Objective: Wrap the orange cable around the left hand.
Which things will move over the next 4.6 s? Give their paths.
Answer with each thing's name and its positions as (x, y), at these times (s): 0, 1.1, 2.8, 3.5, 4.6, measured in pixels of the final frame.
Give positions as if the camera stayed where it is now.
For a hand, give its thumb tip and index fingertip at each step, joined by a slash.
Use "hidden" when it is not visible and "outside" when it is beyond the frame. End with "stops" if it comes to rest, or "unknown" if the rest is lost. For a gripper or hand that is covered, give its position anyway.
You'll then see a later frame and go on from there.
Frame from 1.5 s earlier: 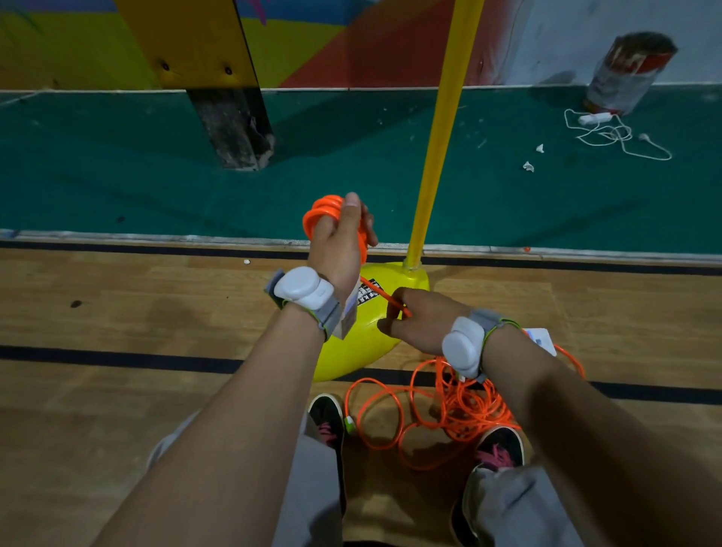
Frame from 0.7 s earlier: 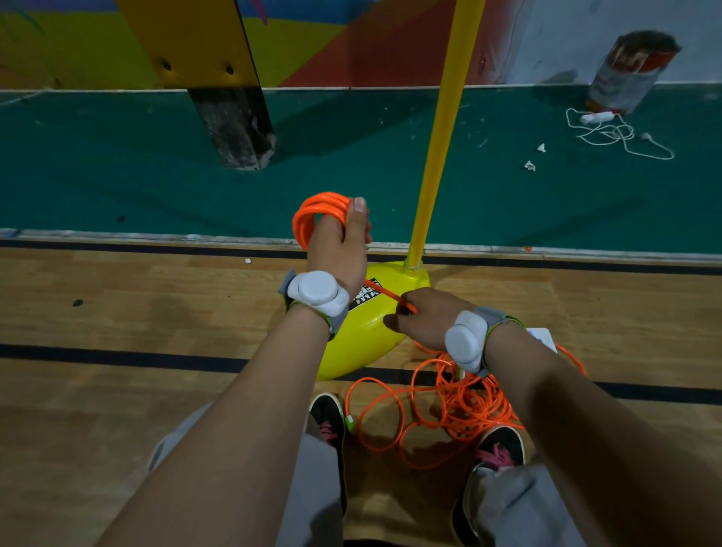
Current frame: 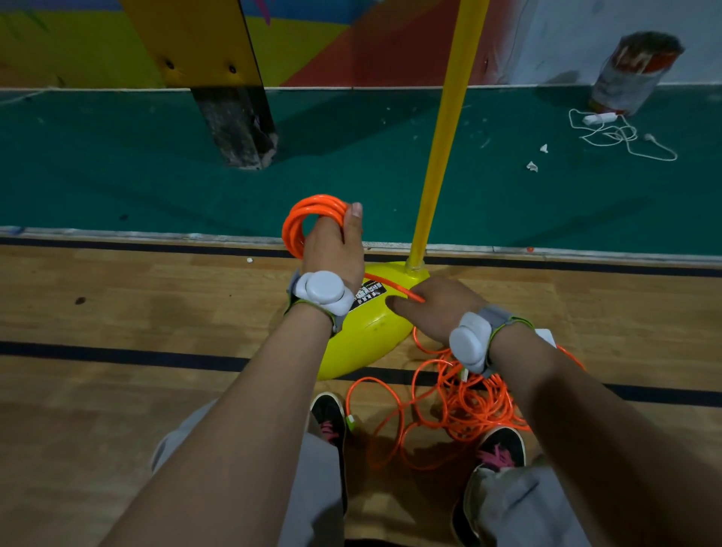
orange extension cable with white power strip: (314, 217) (386, 274) (389, 268) (372, 254) (350, 245)
left hand: (352, 201)/(353, 233) (379, 211)/(409, 279) (396, 212)/(385, 255) (361, 196)/(374, 229) (344, 193)/(350, 217)
right hand: (387, 296)/(430, 313) (395, 241)/(407, 241) (410, 289)/(398, 283) (385, 289)/(402, 304) (380, 313)/(404, 333)

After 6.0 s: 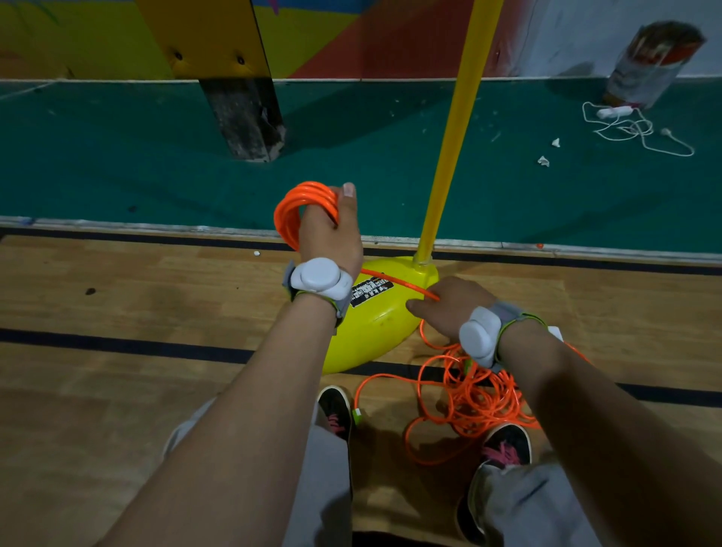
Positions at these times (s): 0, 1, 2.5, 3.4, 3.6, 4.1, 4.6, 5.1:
orange extension cable with white power strip: (305, 206) (386, 262) (395, 268) (383, 269) (379, 263) (367, 254) (353, 238) (340, 223)
left hand: (346, 186)/(347, 220) (380, 198)/(407, 271) (410, 214)/(390, 244) (388, 211)/(382, 239) (378, 205)/(376, 232) (362, 202)/(367, 223) (356, 203)/(362, 226) (369, 211)/(375, 239)
right hand: (407, 299)/(437, 315) (424, 233)/(428, 254) (417, 278)/(410, 270) (411, 289)/(413, 294) (415, 282)/(415, 294) (411, 307)/(417, 320) (406, 306)/(420, 324) (409, 316)/(426, 338)

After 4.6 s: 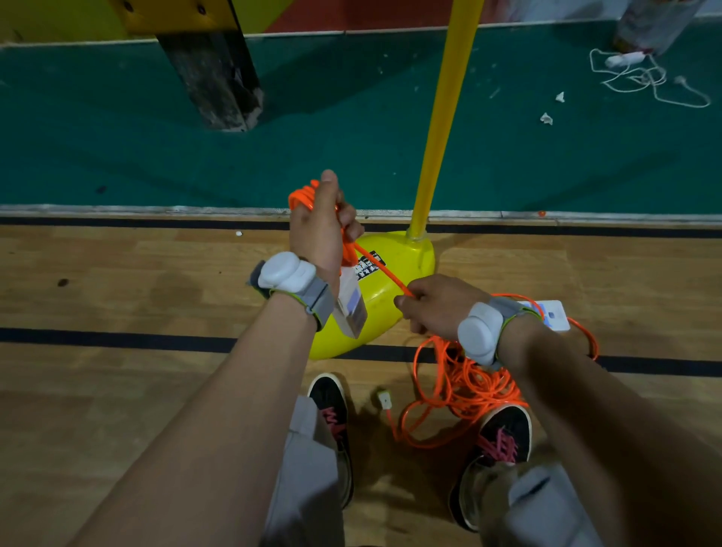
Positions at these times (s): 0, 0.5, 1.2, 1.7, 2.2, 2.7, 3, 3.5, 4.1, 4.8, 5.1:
orange extension cable with white power strip: (329, 221) (313, 204) (313, 210) (333, 219) (375, 264) (375, 270) (392, 269) (396, 262) (386, 248) (368, 236) (360, 233)
left hand: (330, 179)/(338, 208) (346, 188)/(355, 222) (368, 201)/(356, 229) (384, 215)/(356, 251) (392, 209)/(395, 276) (421, 231)/(403, 269) (419, 241)/(396, 265) (410, 215)/(392, 244) (390, 195)/(376, 228) (355, 178)/(356, 213) (338, 175)/(347, 209)
right hand: (395, 297)/(412, 317) (399, 308)/(419, 332) (393, 258)/(428, 281) (414, 244)/(415, 260) (416, 230)/(419, 237) (426, 237)/(420, 239) (434, 257)/(421, 244) (419, 275)/(405, 260) (406, 267)/(408, 289) (400, 292)/(404, 306) (396, 301)/(409, 310)

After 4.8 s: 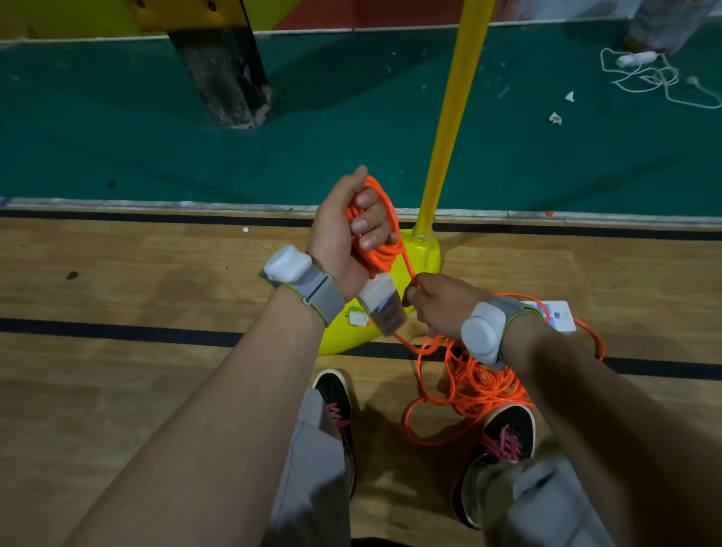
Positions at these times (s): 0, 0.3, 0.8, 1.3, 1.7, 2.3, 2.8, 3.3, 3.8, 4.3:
orange extension cable with white power strip: (377, 231) (369, 228) (347, 226) (333, 214) (315, 199) (319, 207) (365, 247) (390, 273) (401, 267) (403, 260)
left hand: (365, 173)/(366, 208) (348, 170)/(356, 204) (334, 173)/(344, 194) (331, 184)/(338, 195) (344, 178)/(357, 212) (365, 196)/(363, 228) (379, 196)/(399, 258) (390, 194)/(420, 272) (396, 192)/(414, 273) (383, 179)/(396, 269)
right hand: (407, 288)/(411, 302) (403, 297)/(416, 306) (400, 301)/(409, 310) (400, 311)/(414, 325) (396, 294)/(414, 312) (392, 257)/(395, 261) (391, 243)/(419, 236) (403, 234)/(432, 222) (419, 218)/(431, 228) (434, 193)/(413, 207)

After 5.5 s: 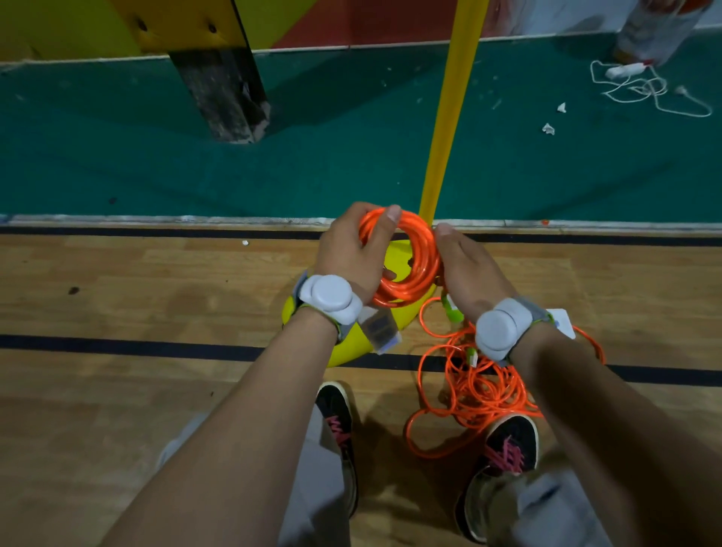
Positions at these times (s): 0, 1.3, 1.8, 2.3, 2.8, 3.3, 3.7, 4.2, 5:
orange extension cable with white power strip: (400, 257) (404, 256) (392, 252) (385, 251) (386, 253) (381, 267) (379, 273) (379, 280) (397, 299)
left hand: (393, 204)/(386, 223) (391, 205)/(388, 242) (382, 202)/(381, 227) (378, 206)/(376, 222) (372, 202)/(376, 225) (372, 221)/(360, 233) (381, 238)/(356, 248) (376, 250)/(364, 253) (402, 240)/(387, 272)
right hand: (441, 220)/(419, 235) (439, 223)/(419, 234) (432, 245)/(416, 222) (412, 271)/(392, 249) (408, 246)/(407, 224) (407, 224)/(413, 216) (408, 225)/(405, 216) (401, 224)/(398, 219) (452, 227)/(456, 213)

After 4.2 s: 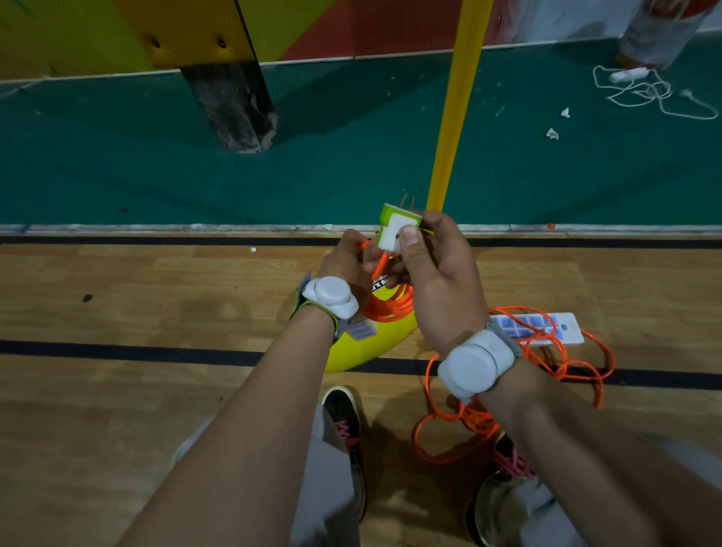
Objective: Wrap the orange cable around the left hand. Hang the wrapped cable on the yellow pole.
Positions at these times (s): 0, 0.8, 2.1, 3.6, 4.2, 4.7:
orange extension cable with white power strip: (387, 284) (404, 302) (394, 268) (400, 249) (447, 195) outside
left hand: (383, 255)/(371, 258) (408, 245)/(394, 276) (377, 214)/(376, 234) (382, 197)/(371, 222) (455, 137)/(424, 161) outside
right hand: (408, 229)/(405, 224) (457, 232)/(461, 218) (405, 244)/(389, 255) (463, 210)/(454, 228) (573, 125)/(522, 154) outside

